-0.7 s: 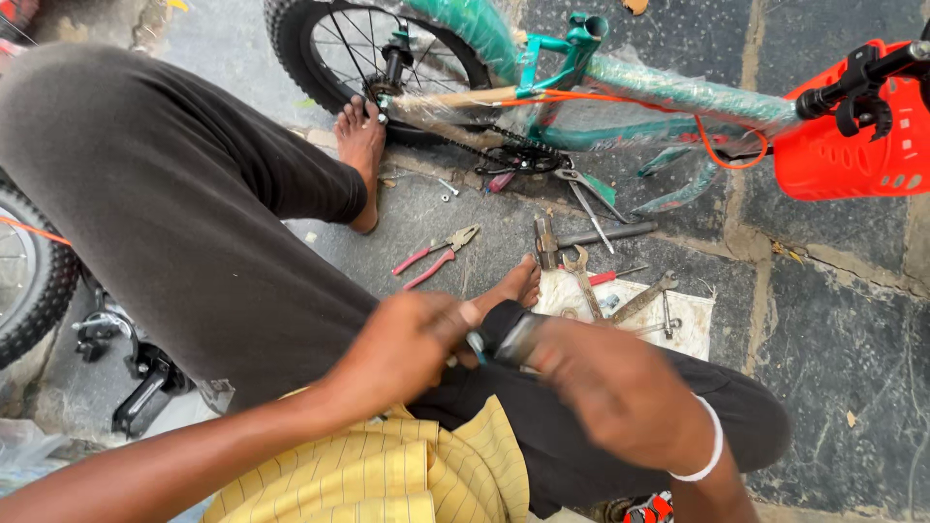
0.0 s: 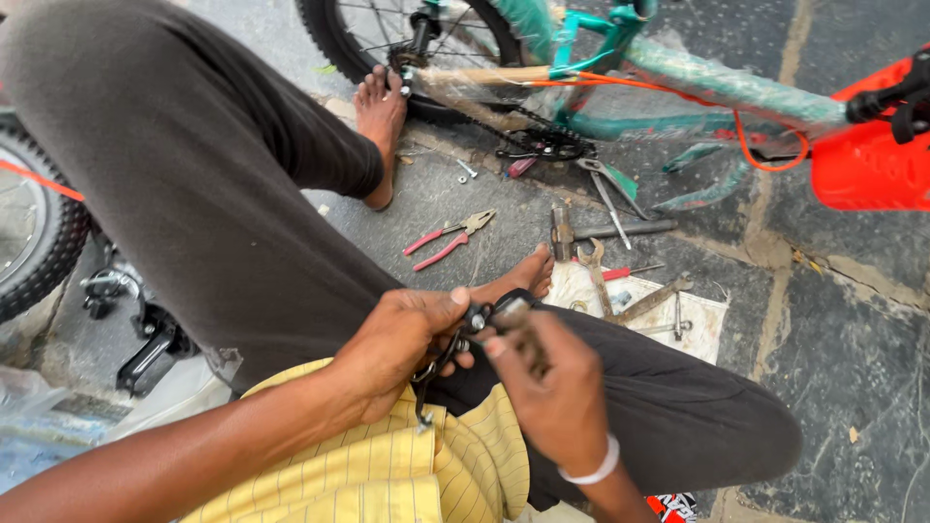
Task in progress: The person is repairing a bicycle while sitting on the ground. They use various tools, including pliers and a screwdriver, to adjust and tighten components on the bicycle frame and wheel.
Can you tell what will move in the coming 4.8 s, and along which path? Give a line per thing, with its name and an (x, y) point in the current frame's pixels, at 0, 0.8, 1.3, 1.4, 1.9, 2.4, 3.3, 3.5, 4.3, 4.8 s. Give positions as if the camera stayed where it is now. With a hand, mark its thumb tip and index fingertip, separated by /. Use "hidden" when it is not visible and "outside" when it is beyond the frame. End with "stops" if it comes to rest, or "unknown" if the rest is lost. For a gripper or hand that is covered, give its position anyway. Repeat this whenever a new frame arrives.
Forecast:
black bicycle brake caliper: (453, 346) (450, 346) (452, 341) (455, 339) (455, 345) (463, 342) (473, 323) (476, 319) (482, 328) (481, 277)
small steel spanner: (523, 331) (509, 335) (542, 323) (516, 335) (533, 308) (515, 323) (508, 330) (551, 329) (525, 314) (537, 284)
left hand: (464, 288)/(481, 325) (465, 279)/(480, 325) (462, 283)/(482, 328) (464, 283)/(485, 326) (468, 288)/(494, 321) (473, 286)/(497, 321) (478, 271)/(497, 312) (482, 273)/(498, 314) (499, 282)/(503, 330) (485, 232)/(499, 258)
right hand: (499, 346)/(502, 329) (481, 327)/(490, 314) (496, 327)/(521, 318) (490, 336)/(509, 325) (543, 320)/(535, 305) (520, 329)/(515, 320) (508, 330)/(509, 335) (541, 334)/(543, 336) (540, 314)/(522, 286) (525, 279)/(555, 258)

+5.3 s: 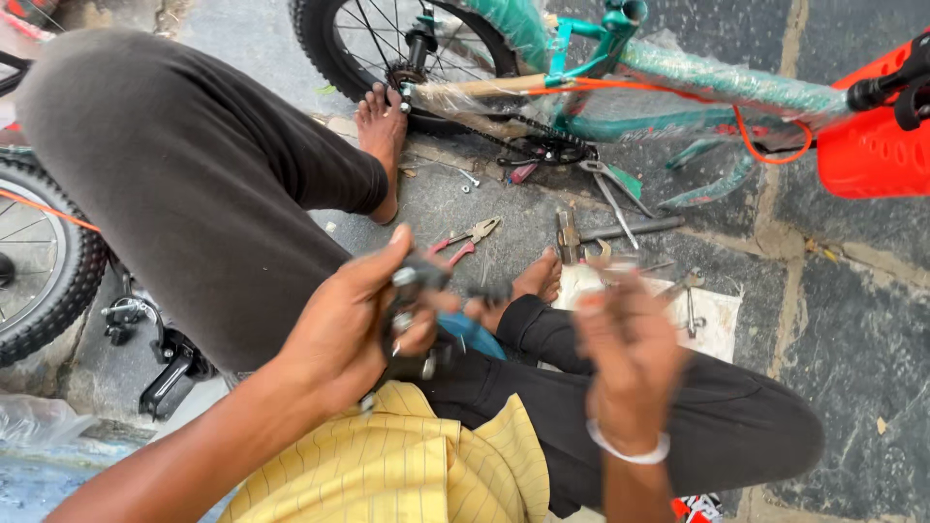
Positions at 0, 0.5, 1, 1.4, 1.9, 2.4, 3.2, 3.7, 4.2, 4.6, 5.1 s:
black bicycle brake caliper: (407, 312) (387, 366) (435, 366) (441, 370) (454, 365) stops
small steel spanner: (616, 288) (492, 345) (482, 367) (474, 381) (505, 340) (507, 361) (503, 367) (495, 366) (514, 339) (487, 337) (510, 342)
left hand: (394, 239)/(440, 275) (351, 333)/(366, 297) (420, 308)/(465, 336) (426, 323)/(471, 349) (446, 313)/(472, 354) (455, 313)/(486, 339) (457, 307)/(490, 330) (455, 311)/(486, 336) (454, 311)/(487, 338) (446, 311)/(474, 342) (452, 318)/(482, 343)
right hand: (583, 311)/(581, 285) (478, 355)/(473, 349) (491, 373)/(486, 381) (481, 391)/(485, 394) (492, 366)/(502, 321) (478, 368)/(490, 349) (489, 362)/(493, 350) (476, 358)/(487, 353) (538, 348)/(505, 326) (510, 348)/(489, 326) (552, 350)/(512, 334)

